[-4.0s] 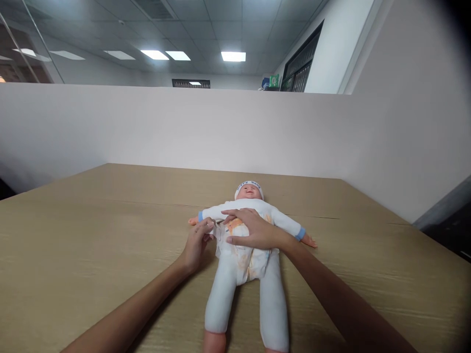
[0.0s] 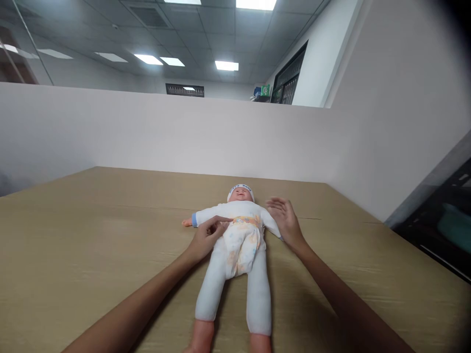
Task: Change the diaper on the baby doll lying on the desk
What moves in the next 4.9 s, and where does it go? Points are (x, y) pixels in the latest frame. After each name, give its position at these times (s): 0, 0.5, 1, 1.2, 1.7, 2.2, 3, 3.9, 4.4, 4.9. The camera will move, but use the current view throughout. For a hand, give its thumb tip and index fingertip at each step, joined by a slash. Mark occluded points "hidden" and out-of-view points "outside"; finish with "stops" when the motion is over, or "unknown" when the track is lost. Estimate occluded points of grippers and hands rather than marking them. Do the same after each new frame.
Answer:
white patterned diaper: (241, 245) (241, 245) (241, 245) (240, 243) (237, 244) (236, 246) (236, 250) (235, 252) stops
left hand: (228, 224)/(232, 223) (210, 217)/(211, 219) (230, 289)/(222, 296) (225, 274)/(215, 275) (230, 268)/(218, 273) (229, 267)/(223, 261) (227, 270)/(221, 260) (221, 268)/(225, 255) (222, 269)/(223, 265) (226, 272)/(227, 269)
right hand: (270, 209)/(271, 200) (275, 231)/(271, 224) (253, 296)/(256, 300) (256, 278)/(257, 278) (246, 279)/(244, 273) (246, 271)/(251, 261) (250, 271)/(259, 263) (248, 272)/(249, 267) (247, 269)/(253, 278) (244, 270)/(249, 276)

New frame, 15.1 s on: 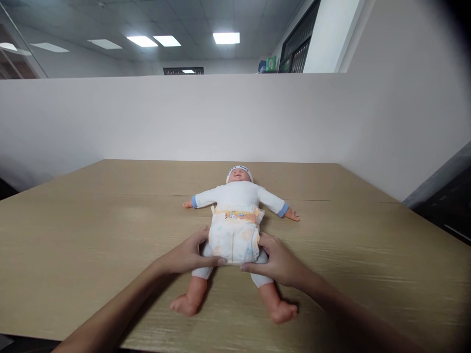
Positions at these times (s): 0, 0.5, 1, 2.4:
left hand: (224, 262)/(228, 239) (223, 256)/(230, 238) (221, 249)/(229, 234) (202, 202)/(200, 205)
right hand: (241, 269)/(241, 250) (243, 269)/(245, 255) (244, 260)/(239, 242) (284, 199)/(285, 203)

